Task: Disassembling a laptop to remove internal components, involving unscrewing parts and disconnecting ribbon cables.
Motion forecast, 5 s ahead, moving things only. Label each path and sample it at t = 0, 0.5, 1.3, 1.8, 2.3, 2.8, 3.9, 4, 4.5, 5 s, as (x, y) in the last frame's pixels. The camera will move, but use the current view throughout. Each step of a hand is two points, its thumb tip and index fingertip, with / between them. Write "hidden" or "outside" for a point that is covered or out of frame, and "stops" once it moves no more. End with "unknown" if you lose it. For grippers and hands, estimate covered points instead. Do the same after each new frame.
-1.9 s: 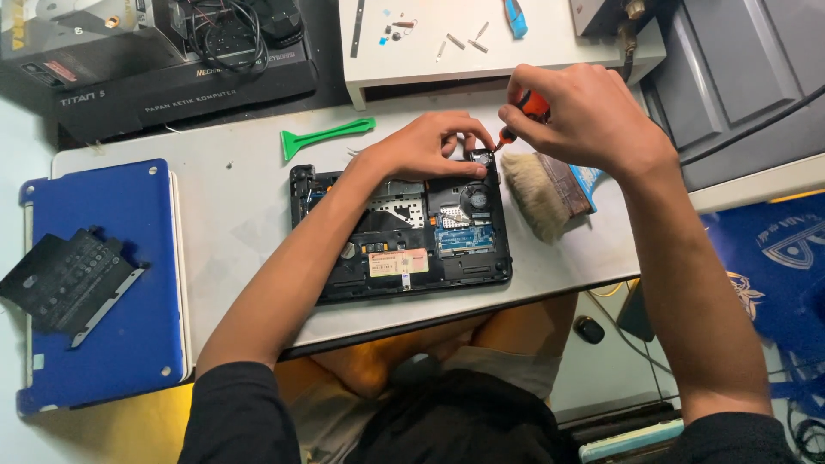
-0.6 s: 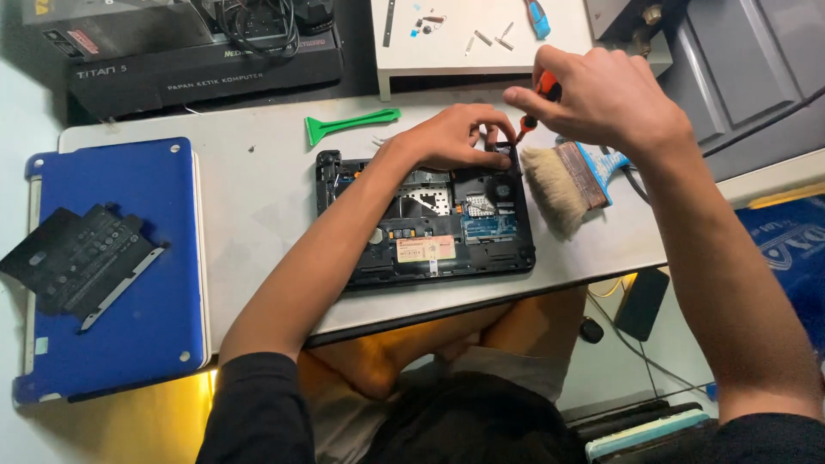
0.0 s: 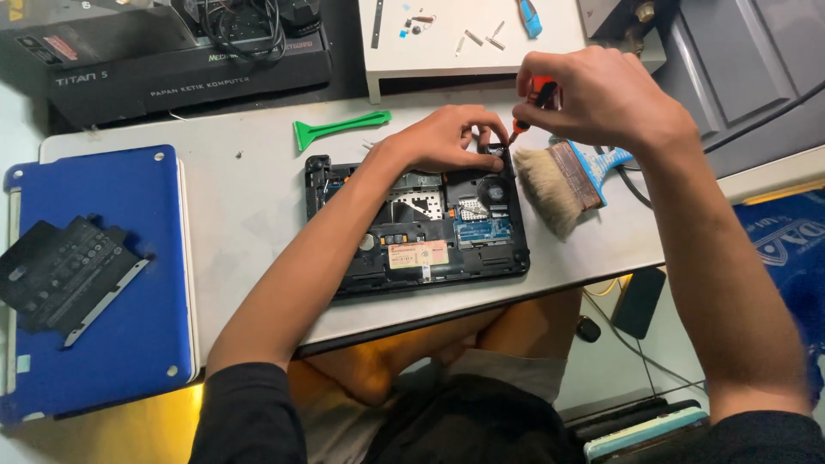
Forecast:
orange and black screwdriver: (534, 104) (532, 67) (501, 101) (499, 96) hidden hidden (491, 94) (493, 92) (499, 79) (497, 81)
black opened laptop chassis: (418, 219) (418, 219) (418, 219) (418, 219) (417, 218) (416, 217) (433, 251) (435, 249) (423, 267) (449, 208)
tiny screw: hidden (466, 109) (320, 141) (228, 162) stops
left hand: (499, 171)/(503, 149) (458, 120)/(455, 118) (206, 159)/(200, 161) (379, 152)/(371, 156) (395, 174)/(378, 161) (406, 182)/(372, 163) (391, 252)/(363, 282) (424, 236)/(384, 244) (456, 235)/(409, 159) (366, 211)/(340, 220)
right hand: (527, 114)/(540, 88) (512, 68)/(528, 51) (483, 92)/(501, 79) (484, 92)/(500, 84) unknown

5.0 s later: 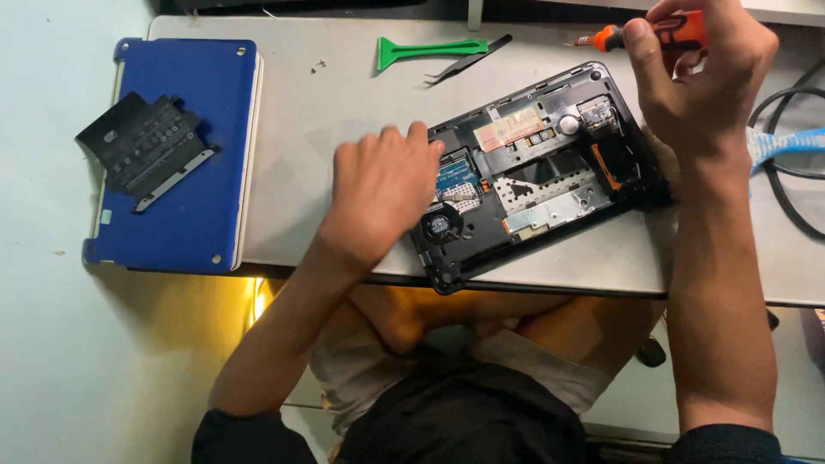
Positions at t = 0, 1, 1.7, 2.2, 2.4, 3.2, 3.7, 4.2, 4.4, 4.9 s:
orange and black screwdriver: (651, 34) (593, 75) (507, 62) (493, 49) (488, 57) (485, 50) (486, 40) (498, 42) (490, 38) (507, 38)
black opened laptop chassis: (531, 174) (542, 172) (514, 167) stops
left hand: (440, 151)/(412, 153) (474, 144)/(499, 90) (449, 91)/(470, 84) (454, 80)/(468, 87) (448, 74)/(468, 84) (441, 61)/(465, 79) (448, 65)/(465, 82) (434, 60)/(455, 72) (422, 52)/(446, 62) (423, 51)/(446, 62)
right hand: (635, 23)/(655, 14) (577, 73)/(597, 58) (490, 65)/(519, 46) (501, 65)/(486, 44) (456, 32)/(510, 37) (476, 55)/(489, 38) (470, 49)/(494, 40) (476, 39)/(509, 15) (480, 65)/(515, 13) (494, 35)/(519, 4)

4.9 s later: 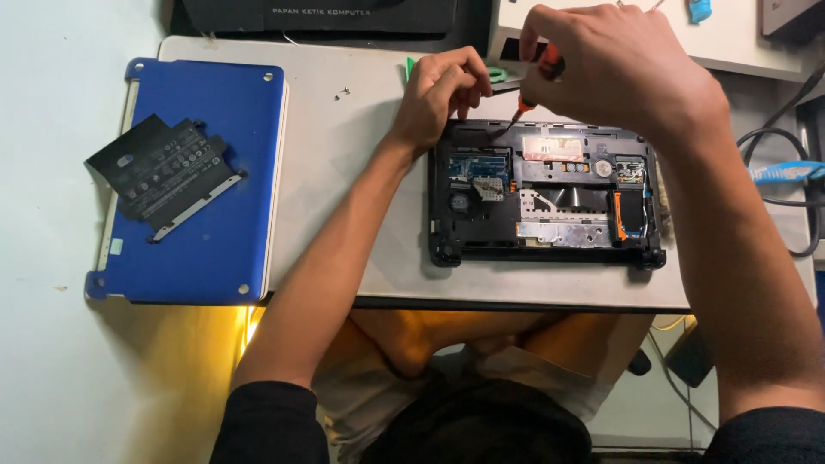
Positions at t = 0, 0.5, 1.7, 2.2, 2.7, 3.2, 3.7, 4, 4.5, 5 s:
left hand: (467, 82)/(487, 93) (475, 84)/(492, 97) (482, 87)/(494, 97) (479, 86)/(491, 97) (482, 86)/(493, 96) (490, 103)/(495, 109) (493, 108)/(506, 111) (503, 113)/(505, 117) (501, 110)/(511, 117) (497, 104)/(509, 117)
right hand: (531, 72)/(552, 47) (509, 75)/(546, 49) (513, 78)/(529, 43) (524, 87)/(528, 44) (511, 70)/(533, 48) (509, 56)/(541, 57) (522, 60)/(533, 44) (517, 62)/(535, 51) (523, 90)/(545, 60) (526, 93)/(539, 58)

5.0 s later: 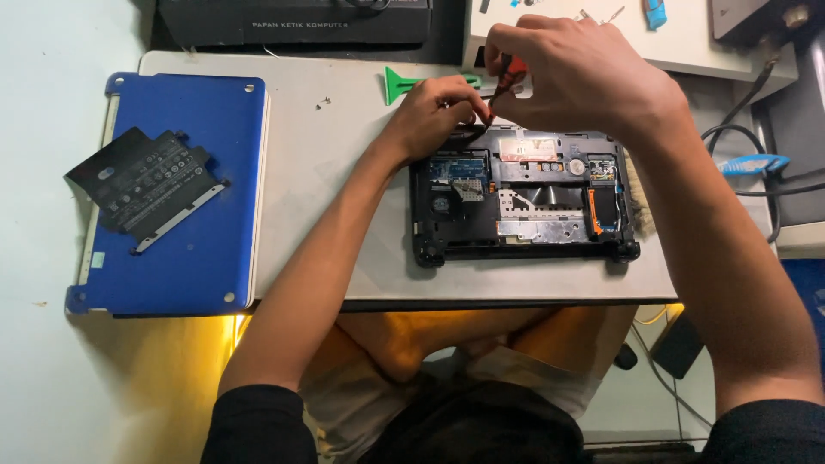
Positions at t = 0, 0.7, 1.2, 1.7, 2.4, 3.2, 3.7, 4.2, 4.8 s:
orange and black screwdriver: (508, 77) (506, 79) (505, 78) (513, 78) (551, 57) (554, 92) (486, 99) (469, 95) (436, 88)
left hand: (475, 110)/(487, 122) (477, 109)/(485, 124) (481, 108)/(485, 124) (474, 109)/(484, 122) (426, 88)/(424, 92) (379, 106)/(395, 97) (413, 133)/(424, 128) (419, 131)/(428, 126) (420, 130)/(428, 126)
right hand: (501, 98)/(512, 65) (497, 88)/(509, 61) (487, 81)/(504, 56) (497, 95)/(506, 54) (533, 50)/(548, 40) (539, 93)/(559, 72) (479, 105)/(489, 87) (459, 103)/(467, 79) (439, 83)/(447, 74)

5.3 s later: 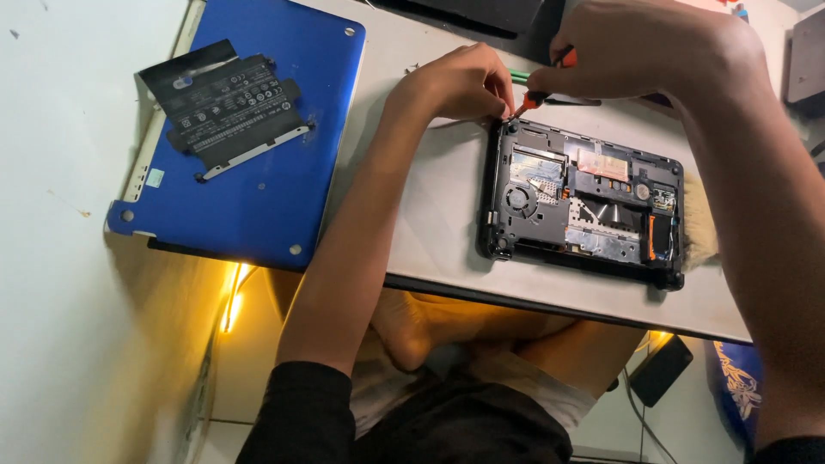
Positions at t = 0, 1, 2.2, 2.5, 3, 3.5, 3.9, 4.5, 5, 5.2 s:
orange and black screwdriver: (549, 77) (548, 68) (552, 75) (548, 73) (542, 73) (546, 71) (565, 69) (643, 86) (681, 129) (680, 135)
left hand: (492, 113)/(507, 118) (514, 86)/(516, 91) (516, 85)/(521, 98) (510, 84)/(519, 96) (520, 83)/(518, 102) (520, 81)/(517, 101) (518, 85)/(518, 106) (481, 68)/(479, 67) (380, 76)/(377, 76) (386, 65)/(386, 68)
right hand: (540, 80)/(602, 93) (526, 79)/(549, 46) (539, 98)/(556, 57) (528, 90)/(552, 51) (535, 99)/(542, 44) (542, 86)/(550, 52) (562, 72)/(571, 46) (636, 82)/(651, 70) (681, 112)/(695, 111) (677, 124)/(690, 122)

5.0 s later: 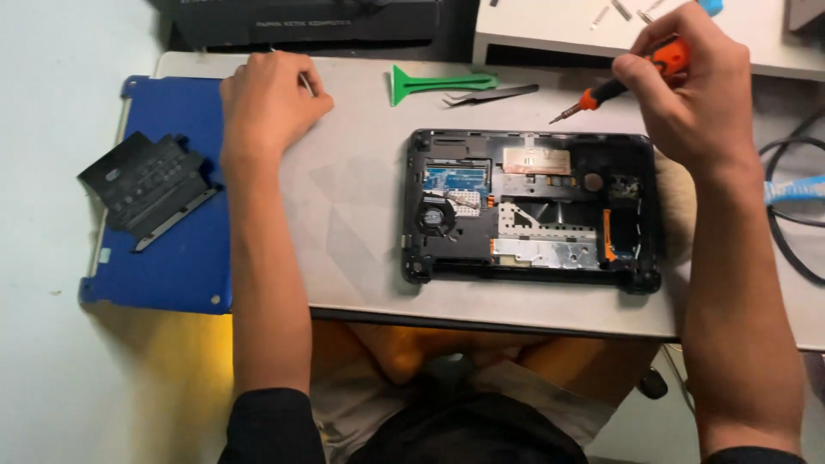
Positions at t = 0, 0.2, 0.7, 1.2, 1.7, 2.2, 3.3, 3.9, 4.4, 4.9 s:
orange and black screwdriver: (629, 79) (629, 86) (661, 82) (698, 81) (705, 85) (689, 90) (690, 109) (693, 115) (689, 98) (695, 115)
black opened laptop chassis: (531, 208) (531, 208) (536, 204) (524, 203) (522, 205) (521, 207) (515, 215) stops
left hand: (316, 101)/(312, 102) (315, 90)/(317, 93) (498, 170)/(507, 124) (463, 183)/(471, 130) (461, 186)/(472, 132) (509, 164)/(500, 136) (619, 189)/(635, 151) (618, 195)/(628, 152) stops
right hand: (625, 60)/(640, 56) (623, 74)/(637, 68) (656, 67)/(670, 64) (699, 59)/(709, 58) (703, 67)/(713, 66) (683, 83)/(704, 69) (675, 97)/(699, 96) (673, 105)/(707, 97) (666, 109)/(710, 85) (685, 123)/(709, 87)

